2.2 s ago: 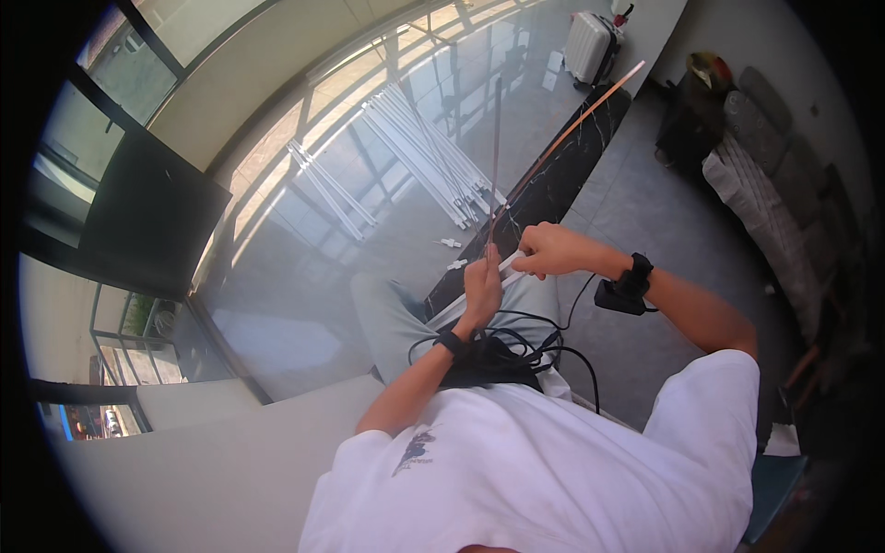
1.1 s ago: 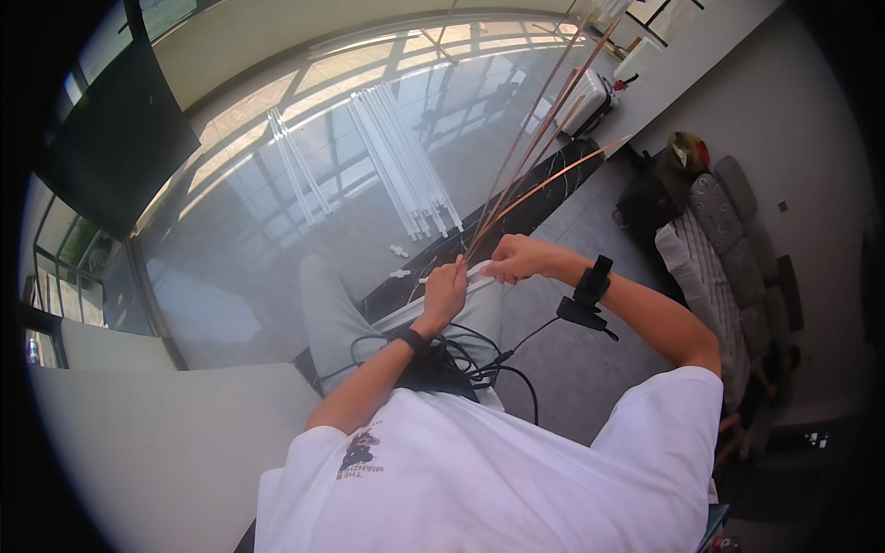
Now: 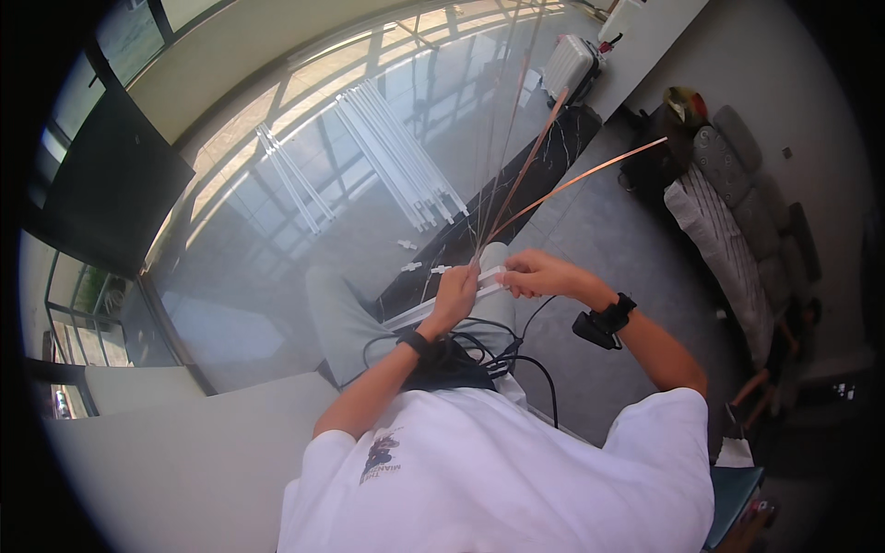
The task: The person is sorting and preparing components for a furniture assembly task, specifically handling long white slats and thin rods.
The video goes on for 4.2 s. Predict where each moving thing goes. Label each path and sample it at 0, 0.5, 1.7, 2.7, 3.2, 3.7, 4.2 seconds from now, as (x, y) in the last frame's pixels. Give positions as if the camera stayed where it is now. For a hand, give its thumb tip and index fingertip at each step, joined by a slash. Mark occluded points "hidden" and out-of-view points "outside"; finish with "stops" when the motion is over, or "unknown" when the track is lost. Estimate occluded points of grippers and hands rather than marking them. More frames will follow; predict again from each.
bundle of thin copper strips: (509, 200) (510, 211) (512, 219) (480, 224) (501, 217) (542, 206) (542, 211)
left hand: (475, 258)/(471, 281) (484, 263)/(475, 288) (482, 269)/(475, 287) (455, 257)/(451, 279) (465, 264)/(460, 283) (464, 264)/(464, 281) (469, 266)/(470, 285)
right hand: (499, 278)/(511, 289) (510, 287)/(503, 276) (498, 296)/(490, 282) (599, 291)/(603, 291) (484, 279)/(498, 282) (483, 282)/(502, 293) (485, 284)/(512, 289)

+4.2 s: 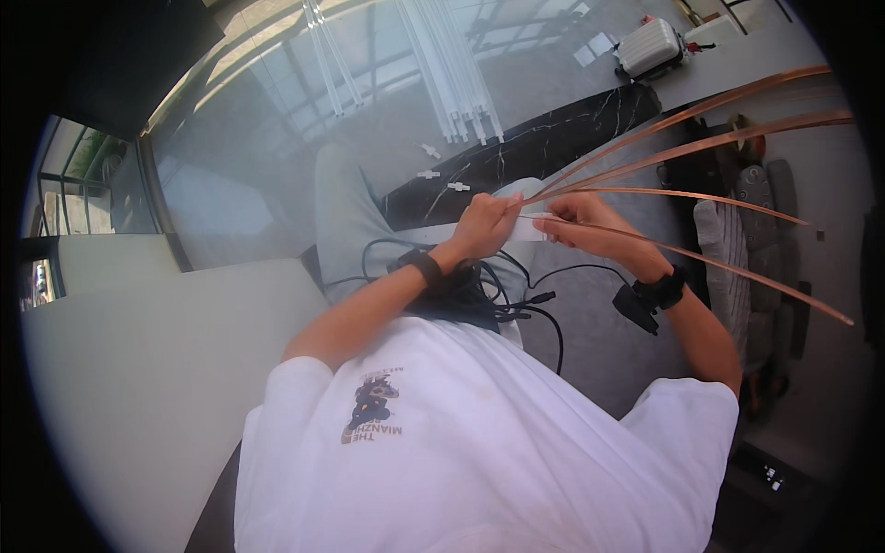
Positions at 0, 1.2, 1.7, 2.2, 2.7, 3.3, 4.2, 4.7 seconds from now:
bundle of thin copper strips: (615, 169) (585, 133) (599, 133) (606, 136) (608, 143) (626, 151) (598, 143) (604, 152)
small white end cap: hidden hidden (550, 221) (552, 221) (550, 222) (592, 200) (543, 212) hidden
right hand: (536, 219)/(559, 236) (542, 214)/(562, 228) (547, 214)/(565, 227) (543, 231)/(552, 206) (548, 238)/(548, 209) (614, 204)/(619, 173) (552, 216)/(554, 208) (549, 228)/(551, 223)

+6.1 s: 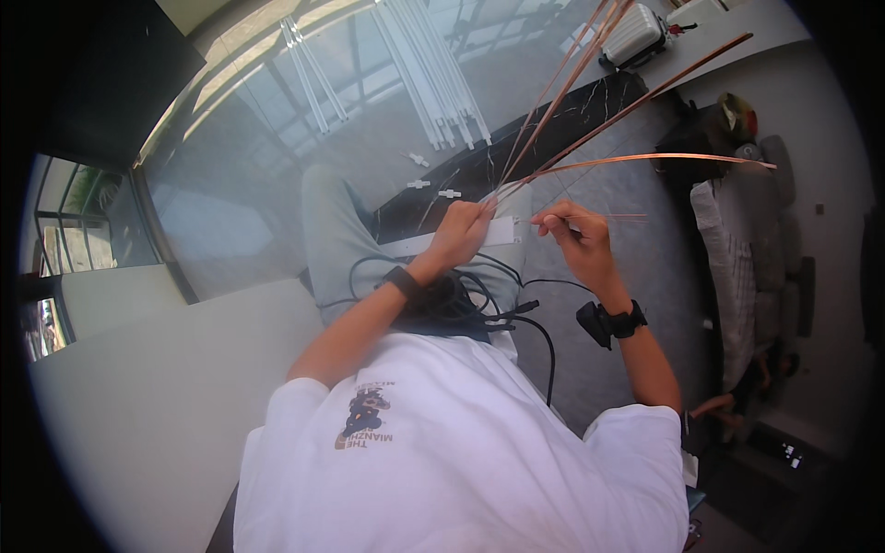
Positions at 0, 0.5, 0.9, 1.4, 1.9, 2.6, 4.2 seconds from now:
bundle of thin copper strips: (546, 138) (551, 136) (551, 133) (537, 143) (534, 138) (512, 140) (502, 107)
single thin copper strip: (588, 217) (674, 177) (668, 178) (667, 166) (718, 182) (648, 140) (741, 208)
left hand: (493, 197)/(479, 221) (488, 195)/(471, 219) (489, 194)/(472, 219) (487, 193)/(473, 219) (482, 191)/(468, 217) (481, 189)/(489, 203) (485, 195)/(470, 222)
right hand: (551, 214)/(546, 212) (763, 188)/(739, 167) (616, 183)/(595, 194) (557, 197)/(549, 208) (771, 191)/(741, 187) (584, 172)/(573, 193) (559, 181)/(542, 178)

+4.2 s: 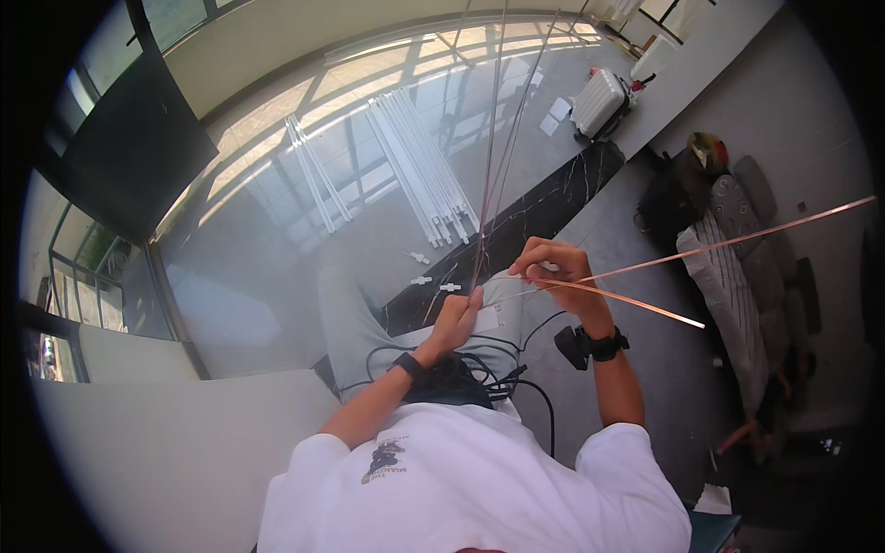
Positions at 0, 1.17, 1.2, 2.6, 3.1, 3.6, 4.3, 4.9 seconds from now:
bundle of thin copper strips: (487, 214) (475, 216) (472, 213) (449, 231) (459, 241) (462, 238) (477, 247) (480, 244)
small white end cap: (549, 267) hidden hidden (530, 308) (506, 316) (519, 303) (499, 316) (506, 315)
single thin copper strip: (678, 256) (581, 197) (570, 180) (602, 271) (598, 242) stops
right hand: (528, 273)/(517, 273) (500, 293)/(498, 289) (501, 292)/(500, 287) (532, 304)/(516, 281) (513, 314)/(507, 305) (519, 311)/(523, 300) (506, 327)/(498, 309) (512, 306)/(510, 301)

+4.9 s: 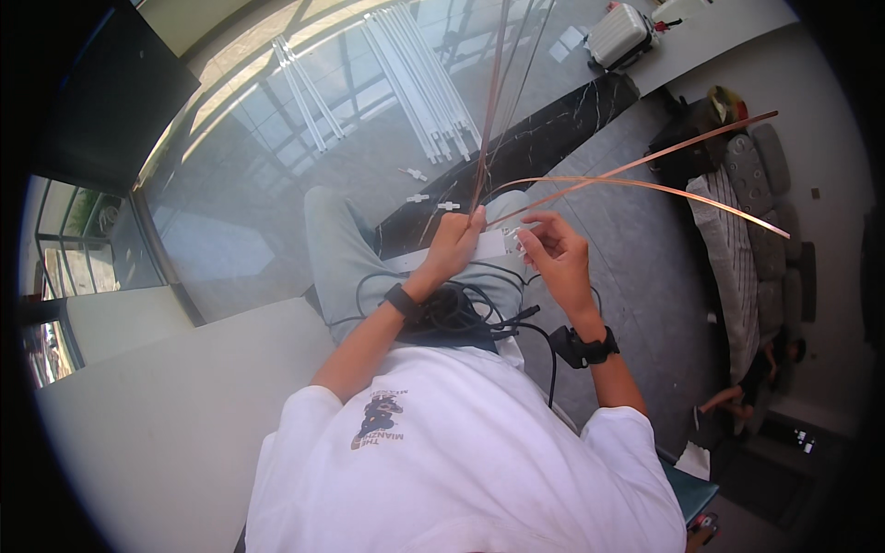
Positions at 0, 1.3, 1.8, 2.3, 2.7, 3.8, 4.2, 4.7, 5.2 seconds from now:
bundle of thin copper strips: (487, 155) (500, 159) (495, 159) (494, 170) (487, 166) (286, 151) (229, 199) (193, 199) (224, 191)
long white slat: (419, 260) (421, 260) (421, 259) (423, 259) (420, 255) (468, 212) (466, 211) (512, 48) (416, 29)
left hand: (480, 203)/(472, 231) (485, 205)/(477, 230) (483, 204)/(487, 228) (480, 205)/(490, 224) (474, 199)/(490, 214) (314, 144)/(335, 167) (220, 168)/(240, 193) (200, 171)/(223, 194) (233, 166)/(254, 190)
right hand: (523, 230)/(521, 224) (507, 221)/(520, 229) (523, 218)/(502, 211) (516, 225)/(482, 214) (495, 228)/(479, 214) (511, 190)/(514, 171) (439, 222)/(443, 219) (453, 89)/(458, 100) (387, 95)/(392, 98)

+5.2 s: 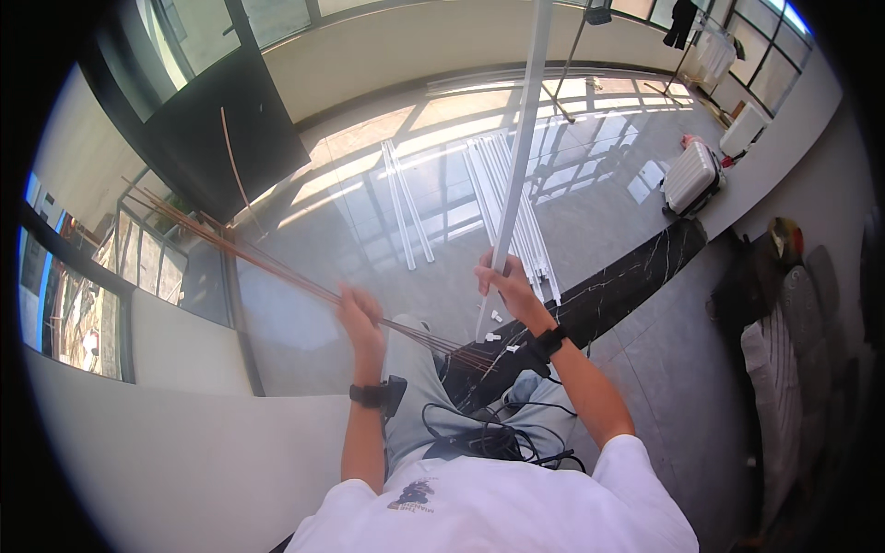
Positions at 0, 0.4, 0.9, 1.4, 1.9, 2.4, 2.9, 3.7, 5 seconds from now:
bundle of thin copper strips: (329, 296) (389, 230) (445, 276) (450, 240) (462, 244) (434, 217) (457, 271) (548, 377) (671, 336)
long white slat: (516, 187) (497, 239) (469, 274) (422, 244) (419, 177) stops
left hand: (342, 278)/(356, 304) (390, 208)/(396, 228) (448, 262)/(450, 277) (465, 252)/(467, 268) (464, 244)/(468, 262) (436, 214)/(441, 237) (385, 235)/(395, 261) (390, 286)/(396, 312) (468, 314)/(489, 314)
right hand: (485, 258)/(489, 260) (500, 281)/(513, 276) (499, 380)/(508, 375) (463, 312)/(467, 297) (493, 301)/(491, 301) (591, 423)/(595, 420) (558, 371)/(542, 331) (701, 388)/(685, 408) (854, 244)/(849, 298)

